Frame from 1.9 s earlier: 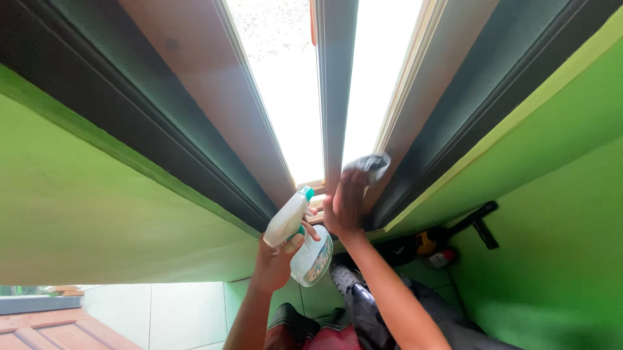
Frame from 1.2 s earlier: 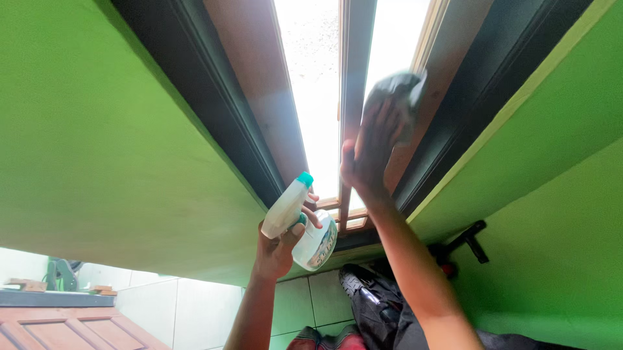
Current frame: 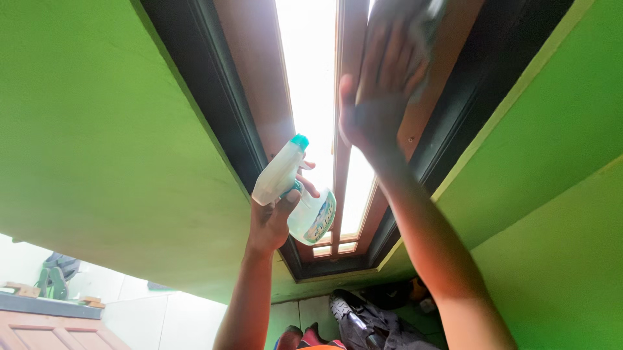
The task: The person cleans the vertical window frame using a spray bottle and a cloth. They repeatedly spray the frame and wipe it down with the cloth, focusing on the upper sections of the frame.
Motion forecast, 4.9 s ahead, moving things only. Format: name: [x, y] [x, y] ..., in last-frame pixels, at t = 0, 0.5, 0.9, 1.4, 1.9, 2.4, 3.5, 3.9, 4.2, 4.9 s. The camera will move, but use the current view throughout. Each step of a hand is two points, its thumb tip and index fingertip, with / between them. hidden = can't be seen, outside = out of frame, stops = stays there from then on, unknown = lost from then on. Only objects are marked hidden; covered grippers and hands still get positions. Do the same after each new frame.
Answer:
white spray bottle with teal nozzle: [299, 194] [299, 187] [299, 198] [296, 197] [296, 198] [296, 197] [295, 200] [296, 207] [297, 203] [289, 188]
gray cleaning cloth: [406, 34] [406, 50] [389, 108] [409, 65] [398, 84] [400, 63] [379, 132] [362, 180] [381, 89] [378, 43]
left hand: [298, 192]/[302, 159] [297, 188]/[306, 163] [297, 196]/[300, 161] [292, 199]/[297, 165] [294, 199]/[302, 170] [295, 199]/[299, 169] [296, 198]/[302, 180] [294, 203]/[300, 181] [294, 200]/[300, 174] [286, 185]/[291, 146]
right hand: [351, 73]/[382, 35] [350, 86]/[388, 49] [335, 138]/[371, 100] [353, 110]/[388, 72] [347, 127]/[376, 93] [373, 108]/[381, 82] [356, 142]/[357, 128] [342, 184]/[345, 170] [357, 130]/[358, 105] [350, 77]/[355, 46]

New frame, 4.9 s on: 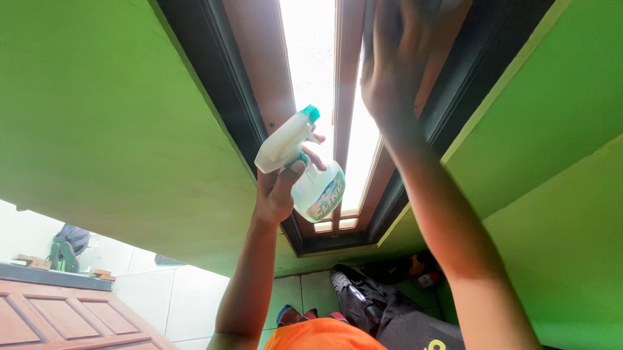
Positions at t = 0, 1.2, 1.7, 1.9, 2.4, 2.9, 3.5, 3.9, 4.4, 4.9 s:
white spray bottle with teal nozzle: [305, 169] [299, 167] [295, 174] [287, 175] [294, 183] [300, 185] [308, 207] [314, 215] [313, 217] [311, 219]
gray cleaning cloth: [401, 15] hidden [399, 53] [376, 129] [377, 155] [376, 155] [363, 187] [368, 155] [354, 200] [353, 201]
left hand: [302, 166]/[307, 126] [292, 168]/[300, 122] [288, 171]/[296, 130] [282, 173]/[291, 135] [289, 181]/[295, 150] [295, 184]/[301, 156] [305, 204]/[312, 185] [313, 215]/[317, 196] [311, 219]/[317, 202] [309, 220]/[314, 202]

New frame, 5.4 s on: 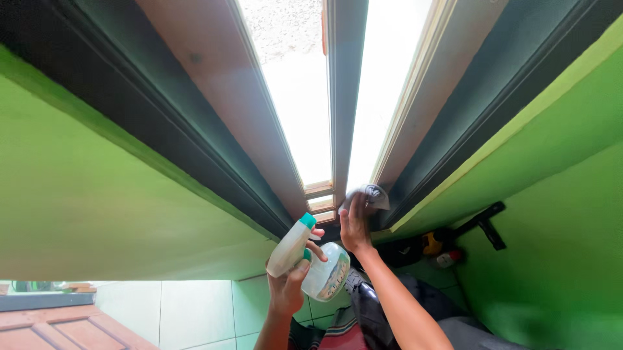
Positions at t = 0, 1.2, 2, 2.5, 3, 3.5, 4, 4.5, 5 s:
white spray bottle with teal nozzle: [311, 259] [268, 283] [249, 297] [244, 294] [264, 269] [142, 177] [141, 173] [136, 211] [200, 215]
gray cleaning cloth: [365, 200] [410, 91] [419, 106] outside outside outside outside [427, 93] [448, 68]
left hand: [306, 263]/[311, 226] [253, 303]/[288, 228] [226, 316]/[265, 216] [221, 307]/[254, 188] [259, 247]/[257, 126] unknown
right hand: [342, 207]/[359, 188] [345, 142]/[385, 93] [351, 140]/[398, 84] outside outside outside [326, 79]/outside [333, 131]/[392, 69] [348, 129]/[407, 56]

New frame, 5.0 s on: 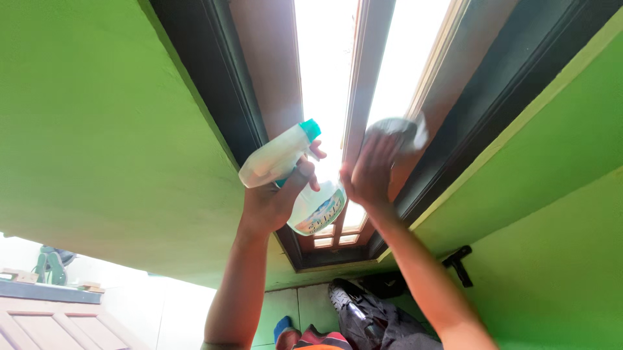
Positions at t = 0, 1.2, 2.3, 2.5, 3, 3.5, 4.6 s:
white spray bottle with teal nozzle: [298, 180] [307, 203] [301, 226] stops
gray cleaning cloth: [395, 137] [373, 170] [364, 180] [368, 180] [355, 203] [352, 209] [351, 210]
left hand: [310, 165]/[315, 144] [310, 186]/[311, 169] [303, 213]/[306, 199] [308, 213]/[311, 204] [309, 219]/[311, 208] stops
right hand: [344, 162]/[377, 129] [333, 189]/[362, 158] [327, 196]/[354, 170] [333, 192]/[355, 170] [332, 212]/[347, 194] [326, 218]/[342, 202] [322, 216]/[343, 202]

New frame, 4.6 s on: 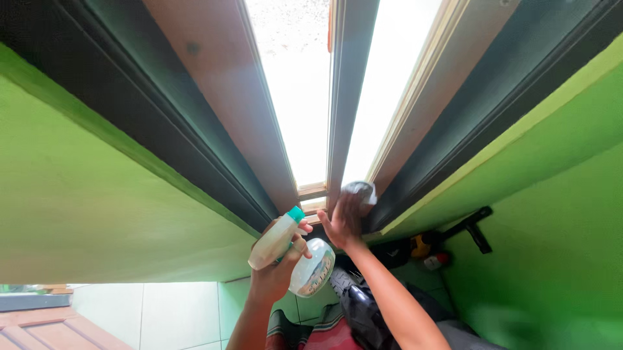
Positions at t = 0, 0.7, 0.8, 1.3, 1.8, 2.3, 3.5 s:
white spray bottle with teal nozzle: [295, 253] [276, 294] [260, 291] outside outside outside outside
gray cleaning cloth: [358, 197] [387, 174] [378, 172] outside hidden [379, 167] outside
left hand: [301, 242]/[303, 224] [290, 271]/[292, 235] [277, 270]/[281, 229] [244, 333]/[244, 241] outside/[221, 283] outside outside
right hand: [320, 209]/[346, 188] [335, 197]/[367, 157] [335, 199]/[362, 161] [356, 92]/outside unknown

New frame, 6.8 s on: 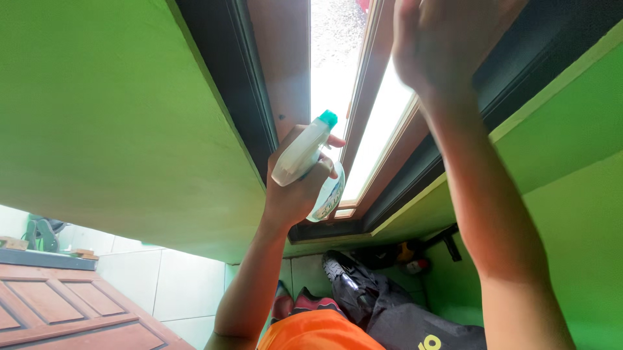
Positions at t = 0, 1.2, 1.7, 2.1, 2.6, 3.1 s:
white spray bottle with teal nozzle: [313, 170] [317, 174] [319, 187] [318, 191] [317, 195] [318, 200]
gray cleaning cloth: hidden [414, 70] [364, 168] [380, 131] [364, 148] [360, 158]
left hand: [326, 165]/[333, 130] [325, 171]/[329, 152] [326, 184]/[328, 171] [325, 189]/[326, 177] [323, 194]/[325, 182] [323, 198]/[324, 186]
right hand: [412, 9]/outside [401, 102]/[402, 73] [349, 181]/[356, 165] [357, 152]/[368, 134] [347, 164]/[355, 152] [345, 175]/[352, 162]

